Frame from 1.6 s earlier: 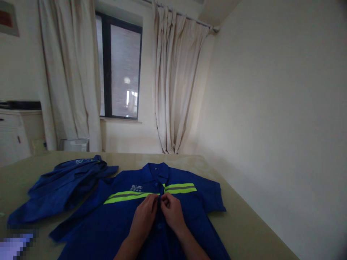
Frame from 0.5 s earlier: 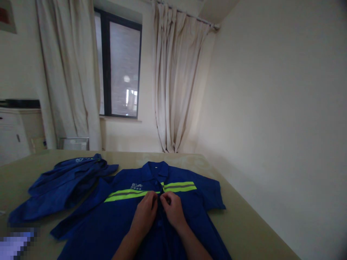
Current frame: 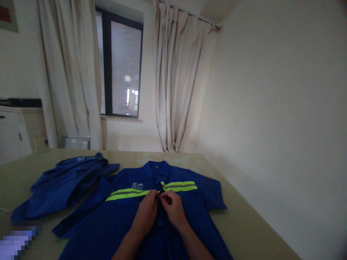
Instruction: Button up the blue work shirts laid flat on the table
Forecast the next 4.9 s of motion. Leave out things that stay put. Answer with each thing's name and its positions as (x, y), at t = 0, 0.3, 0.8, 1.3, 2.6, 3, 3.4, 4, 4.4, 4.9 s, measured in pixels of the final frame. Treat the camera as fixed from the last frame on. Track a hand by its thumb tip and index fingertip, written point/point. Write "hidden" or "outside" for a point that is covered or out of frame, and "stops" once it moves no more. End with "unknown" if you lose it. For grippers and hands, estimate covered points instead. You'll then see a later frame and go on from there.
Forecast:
blue work shirt with wide reflective stripe: (157, 219) (157, 219) (156, 218) (157, 219) (156, 235) (158, 229) (160, 228) (160, 224) stops
left hand: (155, 198)/(160, 199) (157, 197)/(159, 200) (158, 195)/(158, 199) (156, 203)/(161, 198) (163, 242)/(165, 220) (158, 200)/(160, 198) (157, 198)/(159, 198) (159, 196)/(163, 198) (158, 196)/(162, 197) (164, 195)/(163, 198)

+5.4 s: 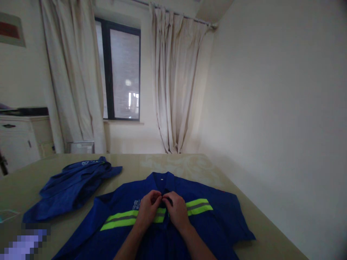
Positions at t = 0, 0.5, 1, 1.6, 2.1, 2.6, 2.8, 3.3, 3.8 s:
blue work shirt with wide reflective stripe: (162, 228) (162, 230) (163, 230) (162, 230) (157, 219) (161, 212) (160, 218) (180, 250) (180, 250)
left hand: (162, 196)/(162, 196) (161, 196)/(162, 196) (158, 198)/(160, 203) (159, 197)/(159, 192) (156, 189)/(156, 182) (158, 185)/(159, 179) (157, 209)/(161, 196) (145, 254)/(148, 225) (168, 239)/(170, 214)
right hand: (165, 198)/(161, 199) (166, 197)/(162, 199) (175, 190)/(171, 189) (172, 191)/(171, 186) (167, 185)/(164, 179) (155, 254)/(147, 237) (155, 253)/(153, 218) (172, 223)/(169, 206) (197, 244)/(196, 221)

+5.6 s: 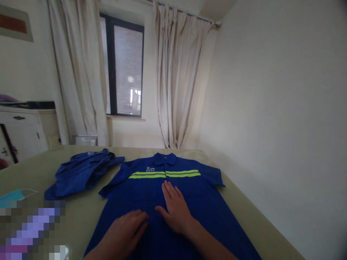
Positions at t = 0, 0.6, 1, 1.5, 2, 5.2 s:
blue work shirt with wide reflective stripe: (164, 204) (169, 195) (169, 199) (158, 200) (159, 195) (159, 228)
left hand: (146, 221)/(149, 220) (130, 164)/(131, 166) (152, 186)/(149, 177) (143, 185)/(138, 180) (151, 184)/(145, 175) (91, 210)/(90, 206)
right hand: (156, 210)/(162, 186) (157, 201)/(163, 185) (169, 190)/(173, 180) (214, 175)/(215, 175) (201, 168)/(201, 168) (252, 227)/(238, 220)

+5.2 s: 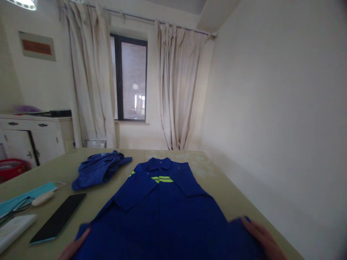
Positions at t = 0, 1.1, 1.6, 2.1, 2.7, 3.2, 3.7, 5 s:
blue work shirt with wide reflective stripe: (162, 211) (194, 194) (203, 179) (207, 177) stops
blue work shirt with thin reflective stripes: (100, 168) (100, 168) (100, 168) (103, 169) (158, 185) (154, 188) (148, 184) (162, 188)
right hand: (239, 212)/(229, 209) (181, 196)/(181, 187) (188, 188)/(181, 184) (185, 186)/(185, 182) (176, 180)/(177, 175) (168, 195)/(162, 196) (180, 184)/(175, 183) (170, 189)/(165, 185)

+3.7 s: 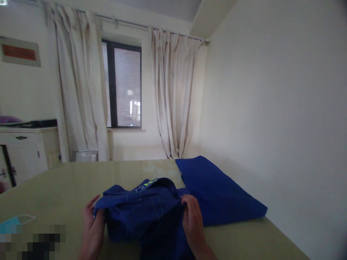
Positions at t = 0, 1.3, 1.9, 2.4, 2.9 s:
blue work shirt with thin reflective stripes: (146, 215) (165, 222) (165, 232) (170, 254) outside
left hand: (103, 203)/(102, 196) (135, 217)/(133, 215) (139, 232)/(138, 230) (134, 233)/(138, 213) (139, 198)/(133, 173)
right hand: (186, 206)/(180, 204) (174, 215)/(167, 210) (185, 202)/(180, 201) (144, 240)/(140, 235) (144, 200)/(146, 193)

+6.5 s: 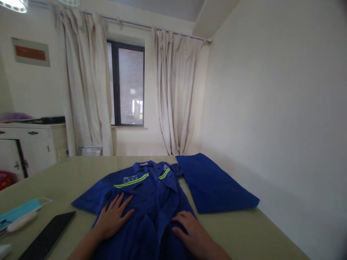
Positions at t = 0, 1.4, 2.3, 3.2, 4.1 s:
blue work shirt with thin reflective stripes: (145, 206) (148, 201) (148, 204) (154, 204) (151, 190)
left hand: (132, 212)/(130, 198) (142, 206)/(143, 197) (154, 229)/(155, 227) (148, 222)/(149, 205) (143, 197)/(146, 196)
right hand: (174, 230)/(172, 221) (182, 163)/(187, 159) (197, 238)/(189, 214) (162, 257)/(167, 213) (155, 203)/(155, 205)

